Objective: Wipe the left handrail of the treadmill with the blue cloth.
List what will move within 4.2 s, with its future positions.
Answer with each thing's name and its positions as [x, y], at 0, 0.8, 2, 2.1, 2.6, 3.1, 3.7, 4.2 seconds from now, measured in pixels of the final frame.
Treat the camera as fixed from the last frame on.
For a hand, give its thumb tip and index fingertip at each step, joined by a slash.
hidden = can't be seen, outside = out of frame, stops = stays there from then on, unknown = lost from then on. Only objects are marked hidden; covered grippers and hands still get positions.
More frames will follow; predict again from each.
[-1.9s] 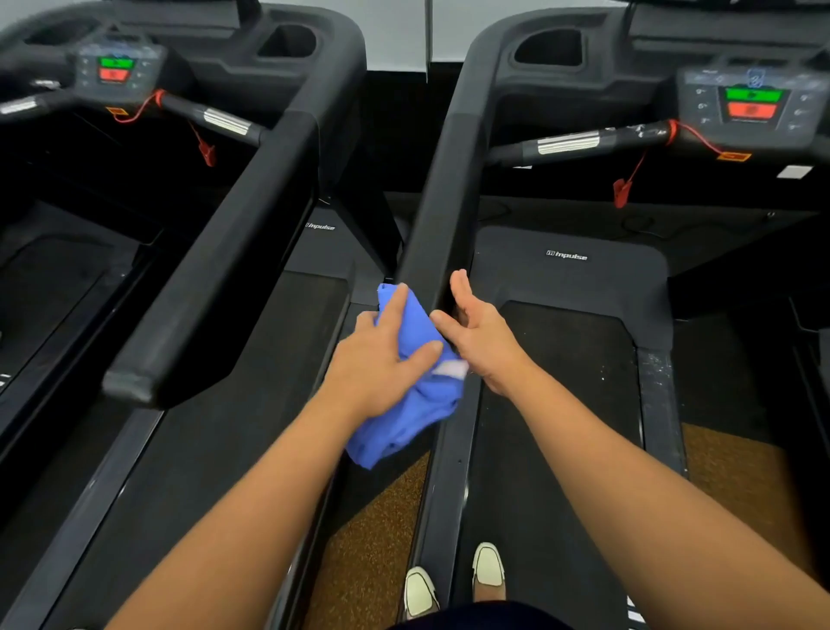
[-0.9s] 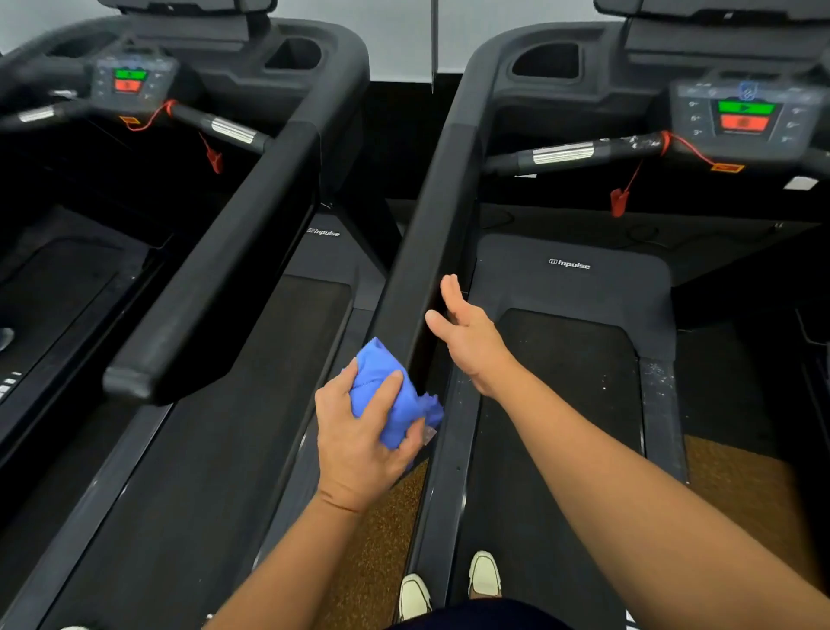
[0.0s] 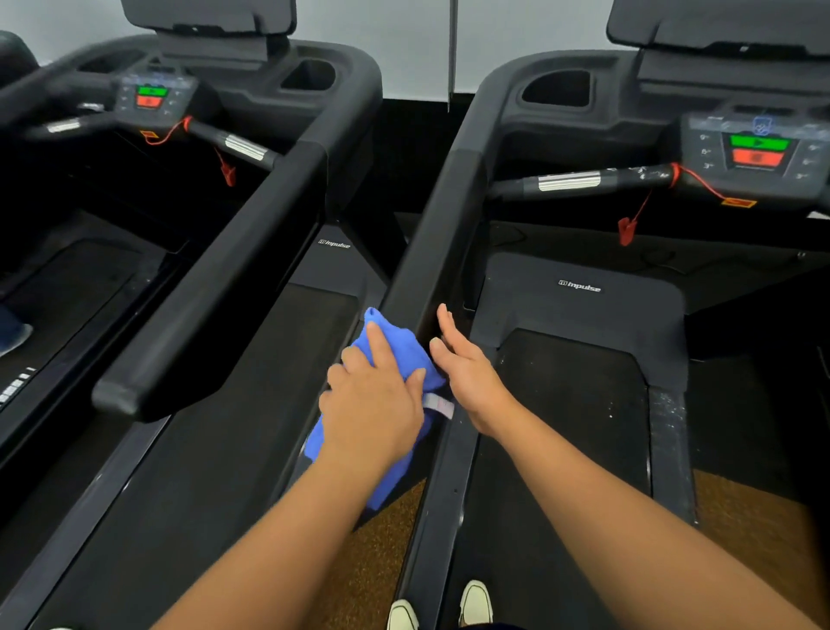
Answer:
blue cleaning cloth: [377, 396] [413, 351] [411, 347] [419, 322] [407, 348] [426, 292] [470, 267] [464, 208]
left hand: [415, 368]/[367, 321] [430, 306]/[398, 263] [430, 308]/[407, 261] [439, 281]/[415, 243] [430, 318]/[408, 267] [410, 242]/[412, 234] [448, 226]/[427, 205] [441, 263]/[425, 244]
right hand: [432, 337]/[439, 305] [451, 307]/[440, 291] [453, 305]/[438, 292] [452, 308]/[433, 296] [436, 304]/[446, 280] [457, 275]/[453, 272] [467, 252]/[477, 230] [466, 215]/[472, 186]

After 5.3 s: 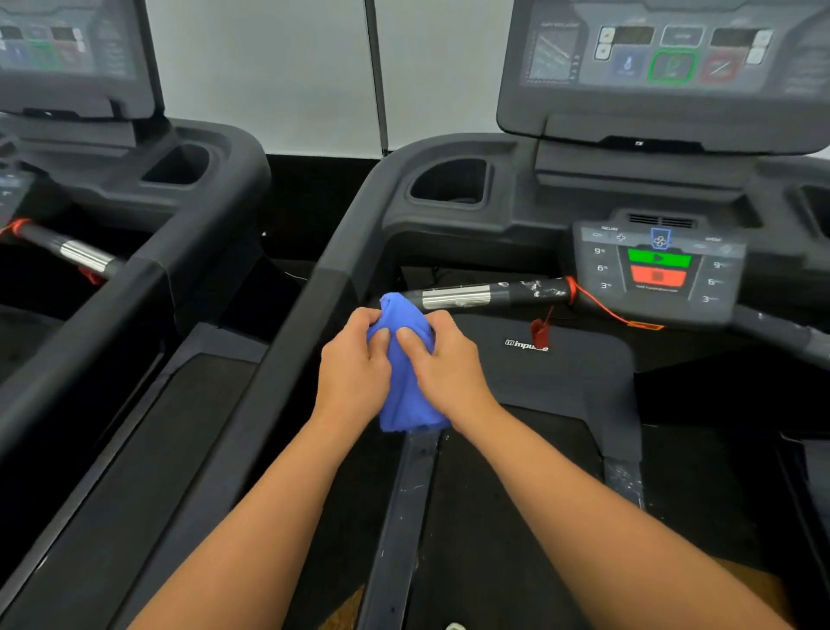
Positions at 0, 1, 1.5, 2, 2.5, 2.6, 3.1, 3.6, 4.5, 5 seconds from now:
blue cleaning cloth: [405, 364] [409, 291] [411, 314] [405, 311] [410, 317] [403, 316] [412, 308] [418, 307] [466, 315] [447, 309]
left hand: [380, 331]/[386, 325] [395, 285]/[397, 260] [373, 287]/[354, 243] [360, 293]/[352, 252] stops
right hand: [402, 330]/[415, 337] [415, 326]/[408, 285] [407, 308]/[420, 291] [407, 315]/[420, 295] [409, 294]/[427, 294] [404, 279]/[424, 292] [411, 314]/[412, 287] [419, 320]/[431, 292] [438, 259]/[469, 291] [419, 284]/[454, 292]

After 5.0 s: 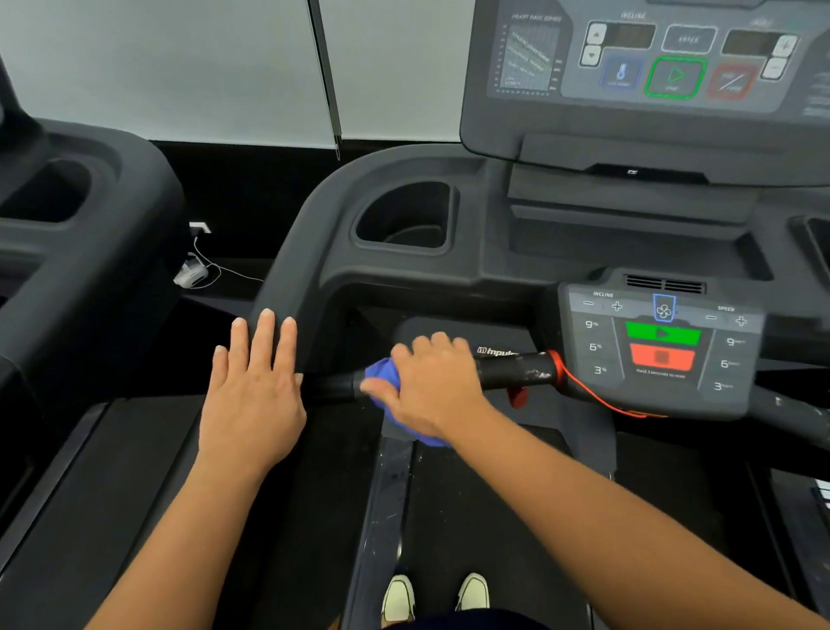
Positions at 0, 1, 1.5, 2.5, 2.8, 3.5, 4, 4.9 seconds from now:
blue cleaning cloth: [405, 397] [474, 385] [344, 391] [475, 375] [477, 394] [484, 369] [477, 384] [613, 364]
left hand: [291, 382]/[278, 327] [291, 381]/[279, 326] [293, 383]/[279, 327] [435, 362]/[430, 376] [437, 359]/[429, 361] [434, 366]/[427, 358] [436, 365]/[433, 364] [631, 355]/[606, 324]
right hand: [367, 374]/[414, 366] [473, 362]/[502, 373] [326, 407]/[358, 366] [476, 376]/[501, 369] [471, 342]/[498, 368] [476, 407]/[495, 360] [485, 379]/[484, 347] [653, 349]/[649, 319]

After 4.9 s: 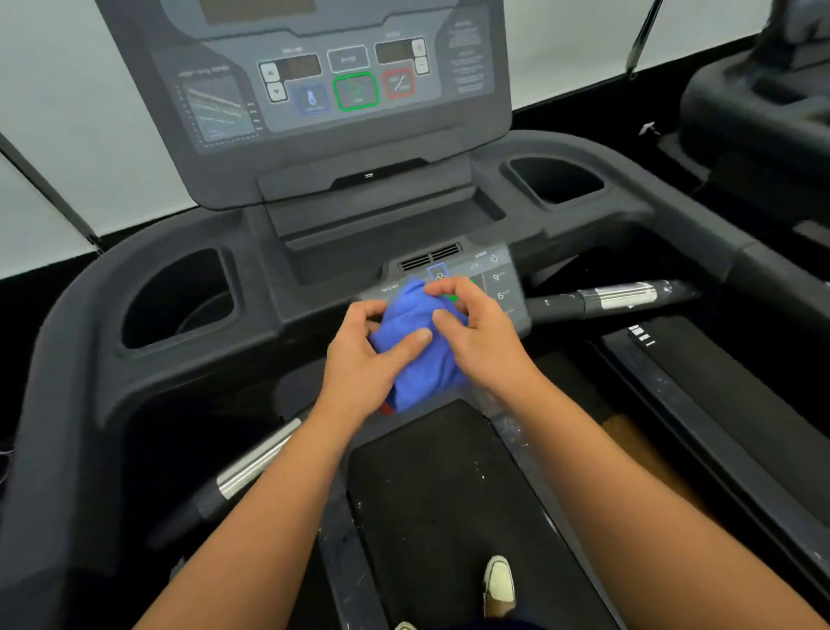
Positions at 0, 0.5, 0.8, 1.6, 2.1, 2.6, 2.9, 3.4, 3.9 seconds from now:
blue cleaning cloth: [418, 344] [505, 317] [547, 307] [556, 313] [583, 313] [577, 313] [590, 310] [571, 310] [569, 284]
left hand: [424, 331]/[398, 314] [491, 291]/[485, 275] [522, 283]/[530, 266] [523, 288]/[515, 268] [517, 291]/[516, 270] [530, 282]/[515, 257] [540, 279]/[507, 252] [536, 282]/[510, 253] [549, 282]/[514, 255]
right hand: [439, 316]/[424, 294] [518, 290]/[514, 269] [563, 271]/[553, 257] [555, 294]/[550, 298] [581, 284]/[587, 304] [569, 278]/[571, 302] [585, 281]/[588, 300] [564, 277]/[564, 302] [541, 293]/[542, 306]

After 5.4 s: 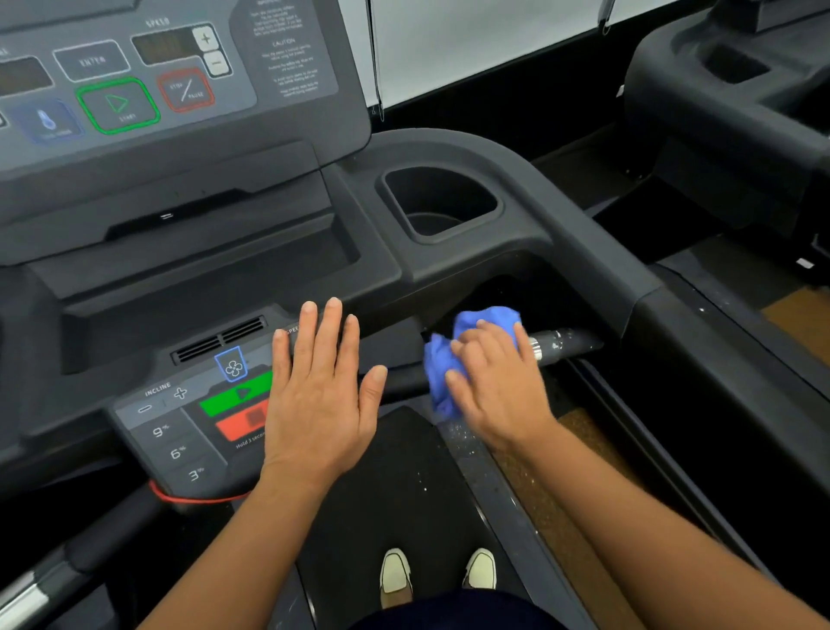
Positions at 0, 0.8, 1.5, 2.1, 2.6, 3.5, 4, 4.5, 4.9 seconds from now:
blue cleaning cloth: [464, 356] [477, 354] [434, 378] [472, 355] [543, 344] [550, 328] [554, 332] [541, 330] [528, 341]
left hand: [376, 363]/[346, 320] [375, 363]/[344, 319] [371, 360]/[345, 318] [423, 367]/[406, 332] [459, 343]/[446, 314] [457, 350]/[446, 346] [459, 349]/[447, 347] stops
right hand: [453, 368]/[461, 355] [466, 357]/[467, 353] [405, 349]/[424, 364] [466, 374]/[457, 360] [540, 335]/[538, 346] [535, 327]/[528, 337] [542, 340]/[534, 330] [525, 339]/[515, 337] [495, 352]/[496, 332]

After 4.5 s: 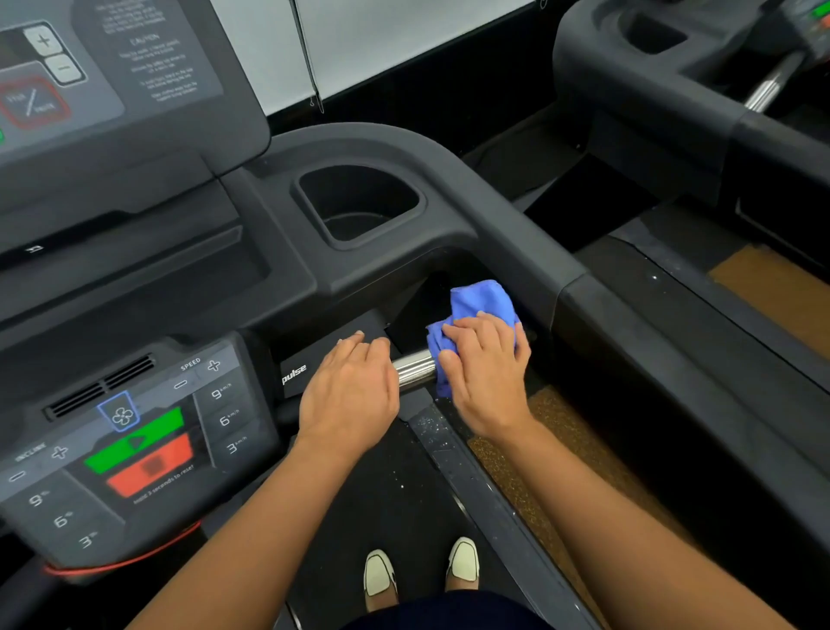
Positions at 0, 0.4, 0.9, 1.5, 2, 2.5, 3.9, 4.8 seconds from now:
blue cleaning cloth: [469, 330] [456, 344] [475, 343] [429, 363] [415, 344] [434, 340] [542, 447] outside
left hand: [385, 361]/[378, 360] [383, 366]/[376, 364] [383, 367]/[376, 369] [392, 349]/[375, 384] [411, 317]/[406, 302] [397, 336]/[382, 310] [462, 390]/[471, 374] outside
right hand: [452, 342]/[446, 340] [420, 361]/[426, 336] [448, 337]/[450, 328] [438, 334]/[408, 306] [425, 314]/[436, 338] [447, 324]/[440, 304] [620, 455]/[620, 411] outside

